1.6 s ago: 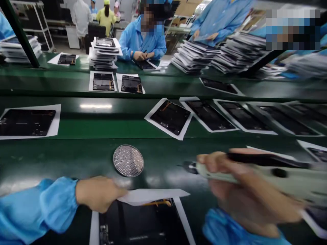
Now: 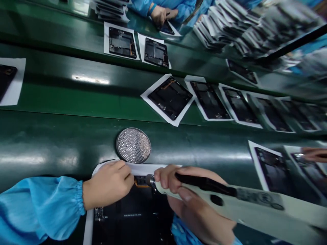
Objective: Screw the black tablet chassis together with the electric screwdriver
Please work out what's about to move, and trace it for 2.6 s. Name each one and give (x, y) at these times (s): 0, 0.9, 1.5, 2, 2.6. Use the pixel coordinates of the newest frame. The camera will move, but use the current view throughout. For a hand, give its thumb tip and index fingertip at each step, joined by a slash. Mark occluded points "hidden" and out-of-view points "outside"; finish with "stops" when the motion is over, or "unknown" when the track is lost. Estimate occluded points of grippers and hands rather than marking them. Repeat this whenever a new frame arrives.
pale green electric screwdriver: (240, 206) (221, 199) (211, 197) (230, 186) (217, 155)
left hand: (131, 178)/(127, 181) (136, 190)/(129, 190) (136, 192)/(129, 191) (135, 191)/(134, 182) (136, 196)/(138, 182)
right hand: (182, 187)/(184, 173) (163, 183)/(169, 172) (158, 180)/(162, 176) (182, 169)/(190, 159) (166, 149)/(170, 141)

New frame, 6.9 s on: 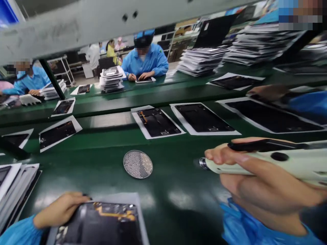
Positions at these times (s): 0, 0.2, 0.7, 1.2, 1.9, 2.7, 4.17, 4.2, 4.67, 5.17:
pale green electric screwdriver: hidden (247, 156) (200, 149) (206, 150) outside (326, 190) (311, 154) (311, 153) outside outside
black tablet chassis on white sheet: (100, 226) (159, 224) (173, 229) (181, 229) outside outside outside outside outside outside
left hand: (82, 205)/(91, 206) (130, 203)/(139, 204) (154, 224)/(154, 223) (172, 220)/(169, 225) (204, 218)/(200, 220) (228, 235)/(216, 237) (267, 242)/(253, 224) (268, 242)/(254, 224) (266, 239)/(249, 233) (263, 242)/(249, 235)

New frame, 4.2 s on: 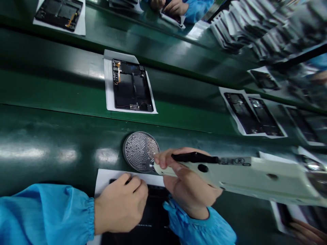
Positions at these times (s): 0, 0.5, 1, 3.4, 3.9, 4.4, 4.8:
pale green electric screwdriver: (235, 176) (249, 230) (241, 224) outside hidden outside outside
black tablet chassis on white sheet: (139, 219) (138, 226) (137, 225) (21, 77) stops
black tablet chassis on white sheet: (132, 85) (132, 85) (132, 85) hidden outside (148, 201) (138, 200)
left hand: (144, 204)/(145, 190) (145, 202)/(138, 196) (142, 202)/(137, 197) unknown
right hand: (171, 160)/(175, 155) (188, 201)/(198, 193) (180, 197)/(188, 190) outside unknown

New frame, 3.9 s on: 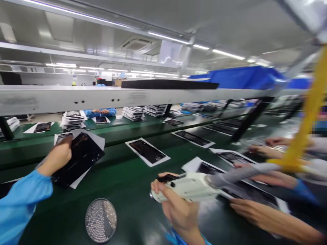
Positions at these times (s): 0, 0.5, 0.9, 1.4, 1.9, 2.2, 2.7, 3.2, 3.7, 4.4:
pale green electric screwdriver: (186, 188) (169, 172) (165, 181) (129, 209) (121, 213) (120, 214) (127, 230) (125, 236) (122, 242) (123, 242)
black tablet chassis on white sheet: (78, 159) outside outside outside outside outside outside outside outside outside
left hand: (72, 141)/(72, 139) outside outside outside outside outside outside outside outside outside
right hand: (159, 182)/(162, 177) (153, 179)/(155, 169) (144, 185)/(148, 180) (115, 215)/(116, 207) (111, 220)/(110, 213) (109, 222)/(108, 215) (118, 233)/(118, 224) (114, 244)/(112, 230) outside/(109, 235) outside/(110, 239)

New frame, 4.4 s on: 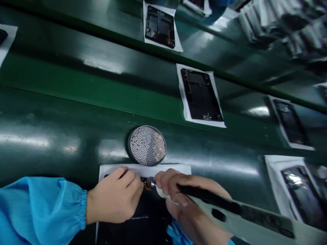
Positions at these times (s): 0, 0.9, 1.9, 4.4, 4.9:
pale green electric screwdriver: (238, 218) (239, 179) (227, 217) hidden hidden
black tablet chassis on white sheet: (135, 216) (135, 212) (136, 215) (72, 54) (72, 54)
black tablet chassis on white sheet: (201, 95) (201, 95) (201, 95) (190, 91) (171, 148)
left hand: (141, 195)/(141, 183) (139, 198)/(142, 182) (138, 195)/(135, 186) (158, 98)/(150, 92) unknown
right hand: (175, 194)/(187, 187) (175, 161)/(188, 158) (173, 195)/(183, 185) unknown

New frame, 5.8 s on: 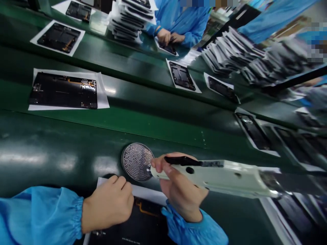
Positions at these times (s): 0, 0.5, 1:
pale green electric screwdriver: (215, 176) (212, 177) (248, 201)
black tablet chassis on white sheet: (133, 223) (131, 223) (135, 231)
right hand: (166, 165)/(171, 157) (166, 166)/(171, 159) (194, 181)/(201, 170)

